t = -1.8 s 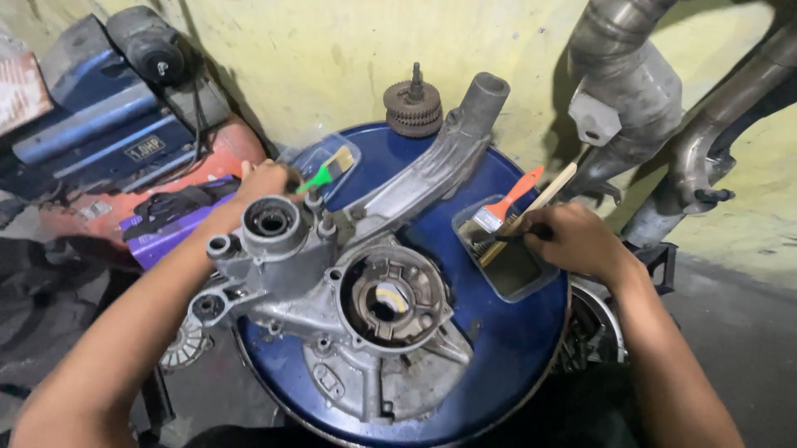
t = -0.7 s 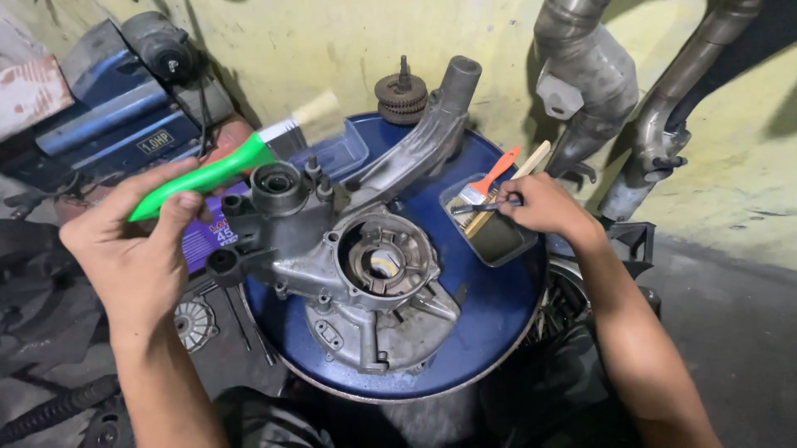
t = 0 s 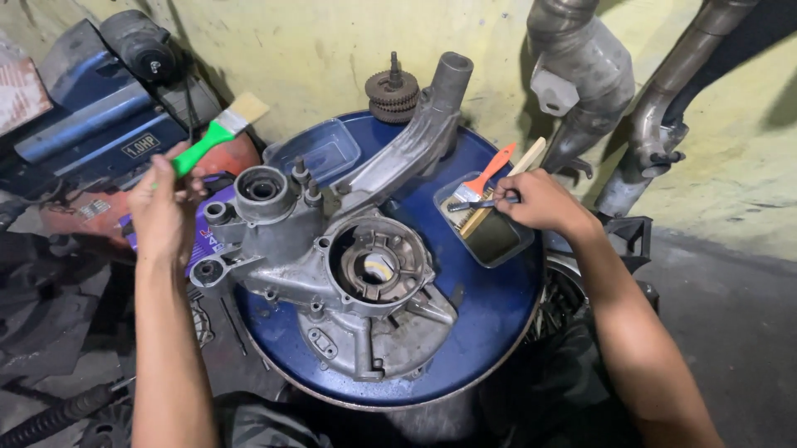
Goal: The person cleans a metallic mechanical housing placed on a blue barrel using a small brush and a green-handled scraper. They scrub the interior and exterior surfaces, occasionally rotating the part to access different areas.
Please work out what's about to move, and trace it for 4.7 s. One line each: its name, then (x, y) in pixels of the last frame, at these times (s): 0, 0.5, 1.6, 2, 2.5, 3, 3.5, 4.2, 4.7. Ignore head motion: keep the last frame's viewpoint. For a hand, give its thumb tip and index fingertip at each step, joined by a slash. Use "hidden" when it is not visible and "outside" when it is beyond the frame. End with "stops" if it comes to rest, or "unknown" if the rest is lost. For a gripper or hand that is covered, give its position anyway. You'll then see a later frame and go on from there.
green-handled paintbrush: (212, 136) (286, 158) (239, 141) (85, 153) (247, 144) (281, 159) (285, 100) (355, 54) (309, 147)
left hand: (160, 157)/(186, 145) (252, 164)/(258, 153) (205, 128)/(216, 136) (19, 187)/(35, 169) (180, 143)/(162, 151) (206, 155)/(209, 159) (249, 102)/(252, 83) (334, 73)/(344, 51) (350, 107)/(347, 109)

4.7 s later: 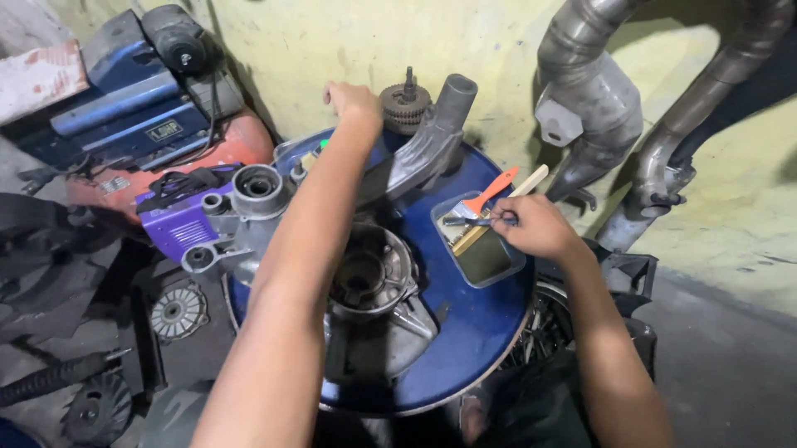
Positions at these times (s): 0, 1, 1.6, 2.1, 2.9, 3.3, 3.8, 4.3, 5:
green-handled paintbrush: (320, 148) (345, 163) (345, 163) (362, 174) (333, 131) (348, 81) (510, 301) (511, 310) (542, 225)
small black scrubbing brush: (479, 221) (524, 230) hidden hidden hidden hidden hidden (522, 220) hidden
empty clear plastic tub: (303, 154) (303, 154) (303, 154) (325, 160) (313, 113) (340, 74) (484, 275) (498, 294) (540, 204)
left hand: (364, 115)/(361, 116) (147, 246)/(146, 243) (221, 243)/(220, 241) (209, 234)/(210, 243) (207, 235)/(209, 240) (206, 235)/(208, 240) (217, 238)/(214, 239) (215, 236)/(215, 238) (485, 320)/(484, 299)
right hand: (498, 223)/(494, 229) (528, 244)/(512, 244) (363, 169)/(357, 173) (369, 150)/(367, 142) (370, 104)/(371, 114) (412, 74)/(416, 90) (558, 266)/(552, 275) (544, 272)/(545, 277) (609, 215)/(591, 219)

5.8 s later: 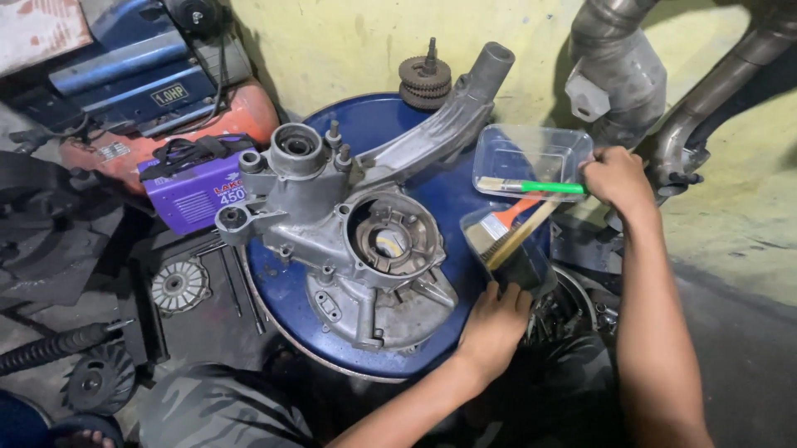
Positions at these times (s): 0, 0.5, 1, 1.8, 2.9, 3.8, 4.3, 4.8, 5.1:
green-handled paintbrush: (529, 187) (505, 188) (490, 185) (501, 171) (490, 141) (496, 153) stops
small black scrubbing brush: hidden hidden (529, 150) hidden hidden hidden (546, 249) (545, 252) (557, 255)
empty clear plastic tub: (532, 162) (493, 172) (484, 170) stops
left hand: (505, 315)/(519, 308) (489, 321)/(512, 307) (501, 312)/(520, 295) (194, 219)/(183, 215) (207, 207)/(223, 205) (222, 212)/(225, 206) (223, 213)/(227, 208) (246, 229)/(228, 207) (239, 218)/(223, 198)
right hand: (591, 166)/(582, 178) (535, 147)/(548, 152) (512, 160)/(510, 157) (513, 164)/(509, 163) (495, 135)/(507, 122) (561, 202)/(565, 179) (548, 254)/(541, 251) (559, 257)/(549, 246) (571, 258)/(558, 247)

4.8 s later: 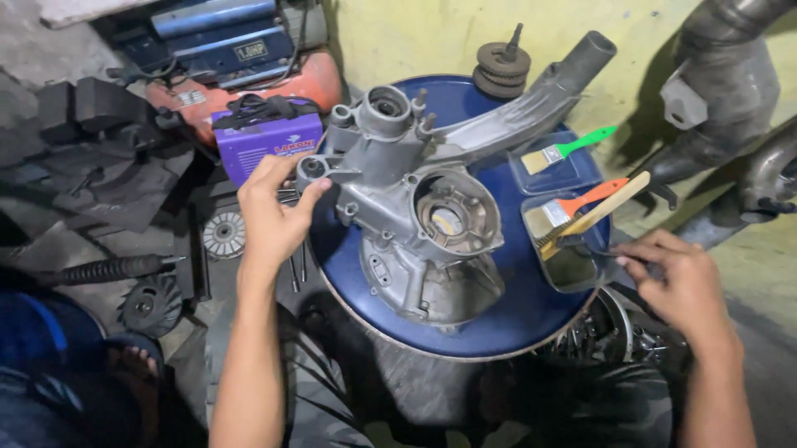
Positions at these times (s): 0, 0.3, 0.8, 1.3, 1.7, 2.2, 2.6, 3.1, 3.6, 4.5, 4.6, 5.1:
small black scrubbing brush: (606, 254) (620, 260) (613, 255) (629, 263) (619, 237) (439, 274) (439, 283) (431, 285) (437, 279) (449, 280) stops
left hand: (324, 179)/(312, 155) (319, 168)/(308, 146) (365, 219)/(304, 164) (368, 219)/(304, 169) (388, 227)/(317, 163) (374, 228)/(316, 147) (373, 232)/(314, 141) (366, 211)/(313, 140) (335, 189)/(297, 143) (339, 190)/(301, 145) (345, 187)/(306, 144) (341, 191)/(300, 146)
right hand: (622, 261)/(613, 249) (634, 265)/(621, 251) (631, 266)/(623, 252) (635, 270)/(624, 255) (642, 253)/(628, 231) (468, 306)/(434, 279) (462, 307)/(437, 303) (447, 309)/(425, 301) (472, 314)/(442, 293) (491, 305)/(460, 290) (486, 312)/(454, 294) (491, 314)/(455, 292)

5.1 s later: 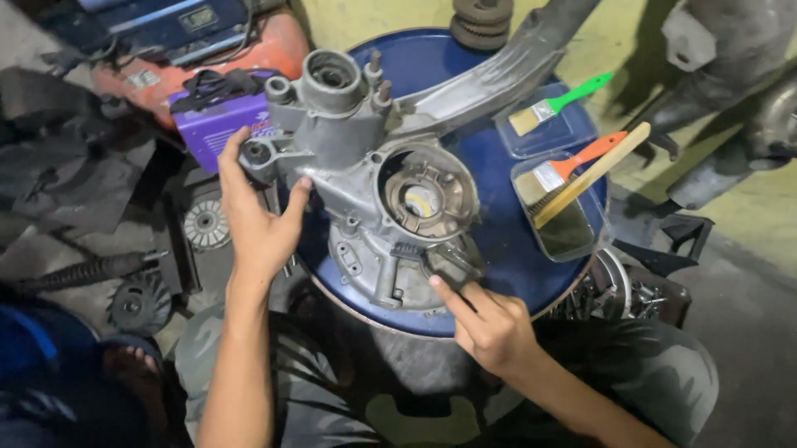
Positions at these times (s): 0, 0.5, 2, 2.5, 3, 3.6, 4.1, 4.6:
small black scrubbing brush: (430, 270) (429, 271) (406, 254) (425, 243) (397, 222) (402, 156) (419, 163) (418, 182)
gray metal engine housing: (387, 172) (388, 172) (384, 173) (384, 174) (376, 168) (374, 163) stops
left hand: (301, 179)/(245, 132) (302, 179)/(248, 131) (298, 180)/(242, 130) (301, 183)/(242, 127) (263, 152)/(238, 112) (260, 143)/(236, 104) stops
right hand: (477, 298)/(436, 279) (470, 297)/(434, 279) (448, 291)/(414, 266) (439, 258)/(427, 252) (408, 223)/(401, 221) (405, 157)/(410, 155) (403, 176)/(409, 173) (410, 190)/(410, 185)

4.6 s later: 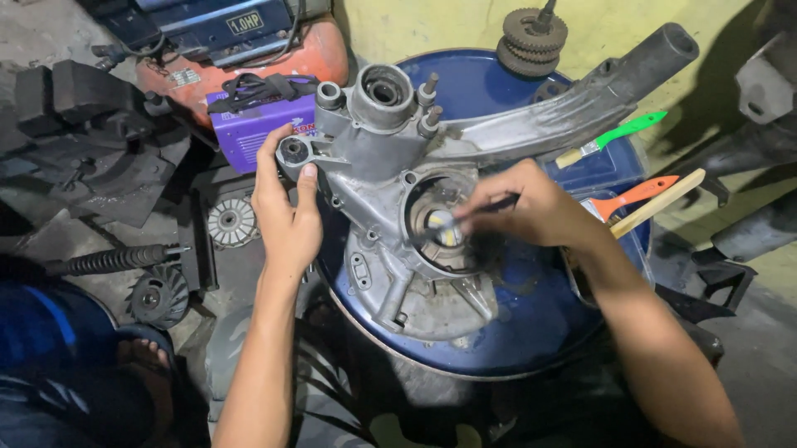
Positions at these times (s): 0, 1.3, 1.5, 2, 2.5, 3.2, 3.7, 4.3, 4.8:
small black scrubbing brush: (461, 217) (457, 187) (457, 197) (456, 204) (475, 239) (471, 239) (438, 257) (435, 242) (429, 249)
left hand: (305, 165)/(285, 125) (313, 188)/(290, 126) stops
right hand: (451, 224)/(452, 219) (457, 193)/(455, 183) (460, 199)/(461, 194) (451, 208)/(451, 205) (469, 246)/(472, 243) (468, 251)/(468, 245) (439, 220)/(473, 243) (445, 209)/(463, 226) (436, 224)/(453, 244)

